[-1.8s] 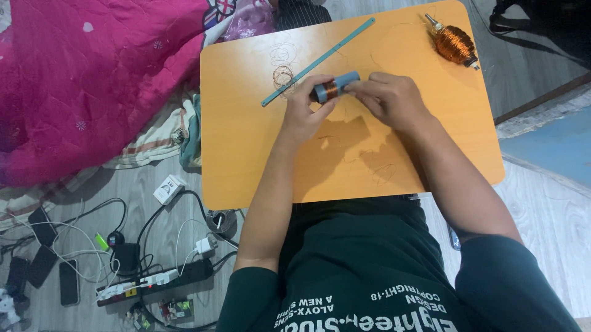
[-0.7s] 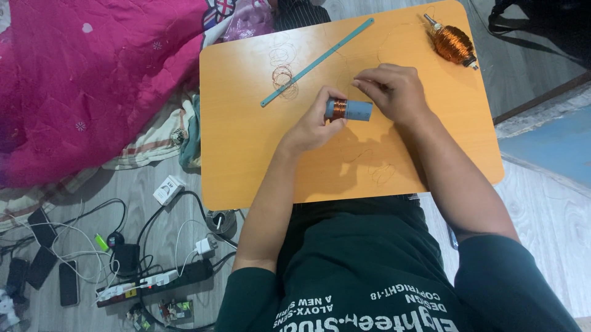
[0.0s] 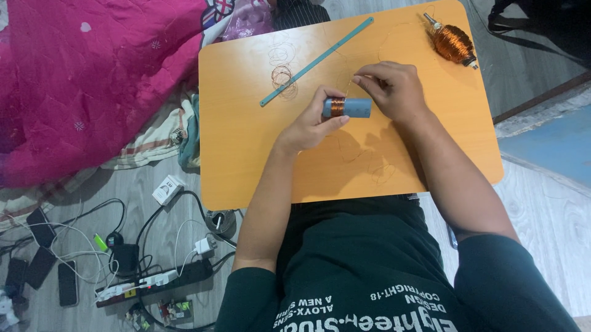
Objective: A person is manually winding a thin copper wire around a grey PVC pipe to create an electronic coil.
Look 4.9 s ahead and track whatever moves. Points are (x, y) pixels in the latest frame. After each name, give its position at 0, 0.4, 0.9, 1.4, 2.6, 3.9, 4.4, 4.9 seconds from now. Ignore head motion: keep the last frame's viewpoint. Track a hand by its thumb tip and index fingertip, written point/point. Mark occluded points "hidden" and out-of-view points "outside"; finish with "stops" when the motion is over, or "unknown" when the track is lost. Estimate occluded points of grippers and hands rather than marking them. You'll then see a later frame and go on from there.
grey PVC pipe with copper winding: (347, 108) (331, 89) (320, 82) (342, 101) (349, 112) (325, 83) (330, 87) (341, 101)
left hand: (345, 120)/(342, 96) (331, 101)/(326, 82) (323, 88)/(312, 72) (343, 109)/(338, 89) (350, 122)/(346, 100) (330, 91)/(316, 75) (335, 93)/(326, 73) (343, 107)/(340, 88)
right hand: (357, 75)/(355, 75) (346, 93)/(349, 97) (340, 111)/(335, 108) (352, 94)/(348, 96) (354, 83)/(346, 81) (340, 105)/(342, 108) (346, 97)/(339, 97) (347, 95)/(345, 98)

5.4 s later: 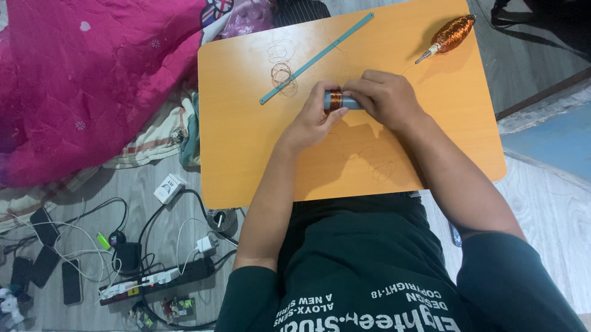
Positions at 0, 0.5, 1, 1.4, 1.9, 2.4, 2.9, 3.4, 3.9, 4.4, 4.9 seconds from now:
grey PVC pipe with copper winding: (344, 101) (348, 105) (348, 109) (342, 103) (322, 78) (323, 75) (327, 76) (327, 76) (320, 82) stops
left hand: (346, 111)/(339, 89) (349, 113)/(346, 90) (350, 114)/(345, 100) (337, 105)/(339, 87) (310, 83)/(316, 68) (317, 80)/(316, 69) (325, 81)/(326, 64) (330, 86)/(324, 65) (337, 93)/(319, 70) (336, 91)/(315, 78) (331, 91)/(317, 83)
right hand: (348, 90)/(345, 89) (353, 86)/(350, 84) (355, 85)/(352, 86) (351, 85)/(347, 84) (345, 93)/(338, 91) (345, 95)/(339, 91) (339, 101)/(339, 100) (341, 100)/(337, 97) (343, 98)/(336, 92) (341, 98)/(335, 95) (344, 94)/(346, 100)

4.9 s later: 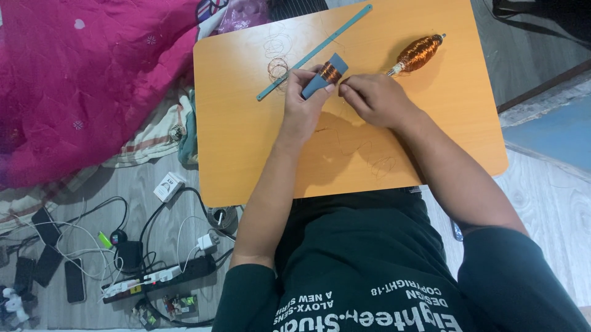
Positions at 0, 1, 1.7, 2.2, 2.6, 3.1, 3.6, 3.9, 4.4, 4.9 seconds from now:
grey PVC pipe with copper winding: (324, 77) (333, 80) (332, 84) (330, 85) (329, 86) (326, 85) (319, 82) (322, 84) (317, 83) (312, 80)
spool of copper wire: (419, 53) (419, 53) (419, 53) (419, 53) (419, 53) (419, 53) (419, 53) (419, 53) (419, 53) (386, 65)
left hand: (331, 86)/(316, 77) (323, 77)/(330, 67) (321, 76)/(330, 58) (329, 77)/(337, 78) (323, 76)/(333, 69) (346, 94)/(335, 81) (337, 89)/(323, 71) (340, 91)/(327, 74) (339, 86)/(327, 82) (334, 83)/(322, 84)
right hand: (344, 89)/(346, 95) (340, 89)/(348, 97) (336, 90)/(343, 100) (334, 92)/(345, 100) (335, 95)/(343, 104) (340, 95)/(344, 101) (341, 95)/(336, 93) (341, 95)/(334, 88) (348, 88)/(344, 81) (373, 76)/(361, 63)

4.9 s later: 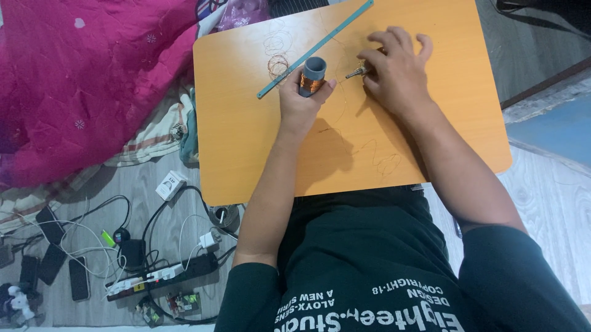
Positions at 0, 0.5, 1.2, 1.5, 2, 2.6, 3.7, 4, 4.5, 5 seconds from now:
grey PVC pipe with copper winding: (312, 77) (308, 74) (303, 75) (304, 74) (302, 74) (319, 85) (290, 73) (291, 77) (292, 85) (315, 80)
spool of copper wire: (386, 61) (388, 56) (375, 75) (374, 77) (379, 79) (380, 65) (388, 84) (385, 74) (395, 55) (422, 33)
left hand: (334, 80)/(322, 81) (326, 75)/(313, 69) (328, 75)/(315, 77) (327, 75)/(314, 75) (326, 73)/(313, 75) (344, 94)/(334, 85) (314, 71)/(303, 67) (314, 75)/(303, 67) (317, 100)/(309, 84) (337, 88)/(330, 78)
right hand: (374, 73)/(362, 59) (376, 71)/(365, 46) (360, 90)/(354, 62) (355, 94)/(353, 64) (372, 98)/(366, 63) (367, 81)/(379, 58) (378, 94)/(372, 80) (371, 95)/(377, 69) (375, 73)/(395, 40) (415, 25)/(415, 20)

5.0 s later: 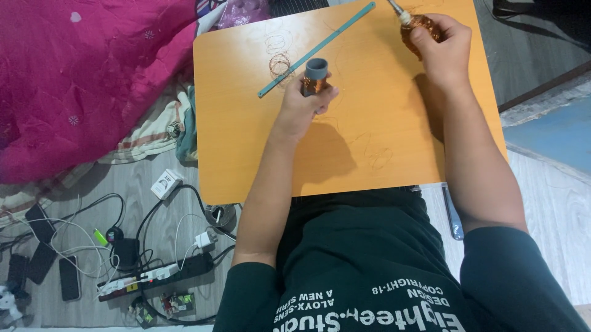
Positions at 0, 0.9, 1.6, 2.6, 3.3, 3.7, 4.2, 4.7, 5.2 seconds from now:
grey PVC pipe with copper winding: (314, 80) (285, 81) (279, 87) (273, 75) (251, 73) (229, 76) (186, 87) (143, 76) (131, 89)
spool of copper wire: (422, 36) (385, 78) (421, 38) (455, 36) (455, 67) (435, 99) (437, 82) (445, 45) (449, 32)
left hand: (336, 88)/(329, 78) (306, 84)/(296, 70) (294, 102)/(293, 84) (291, 70)/(281, 62) (261, 61)/(252, 59) (231, 65)/(226, 61) (180, 75)/(178, 72) (136, 71)/(135, 58) (139, 83)/(117, 65)
right hand: (413, 28)/(413, 23) (364, 103)/(377, 35) (405, 37)/(413, 27) (487, 23)/(437, 9) (482, 76)/(425, 20) (450, 119)/(405, 92) (427, 99)/(405, 70) (419, 60)/(439, 24) (427, 44)/(453, 21)

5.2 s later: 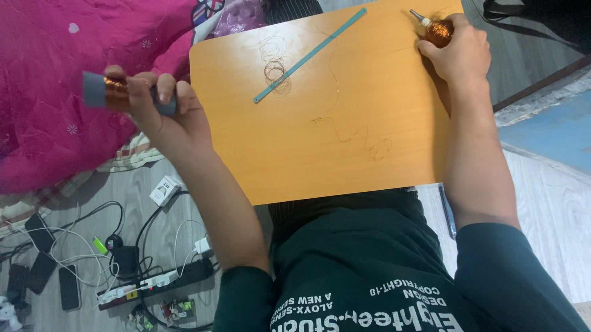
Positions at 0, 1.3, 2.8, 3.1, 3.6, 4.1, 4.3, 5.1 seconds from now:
grey PVC pipe with copper winding: (127, 95) (107, 99) (301, 75) (308, 82) (313, 86) (313, 87) (319, 86) (319, 89)
spool of copper wire: (440, 33) (432, 43) (438, 43) stops
left hand: (135, 89)/(113, 72) (126, 87)/(99, 74) (323, 75)/(317, 66) (309, 70)/(314, 72) (303, 72)/(321, 66) (313, 78)/(318, 71) (310, 77)/(316, 61) (316, 77)/(323, 59)
right hand: (419, 45)/(445, 23) (402, 64)/(437, 22) (332, 76)/(338, 84) (335, 75)/(340, 81) (336, 77)/(344, 81) (333, 81)/(339, 86) (333, 81)/(338, 86) (329, 87)/(336, 92)

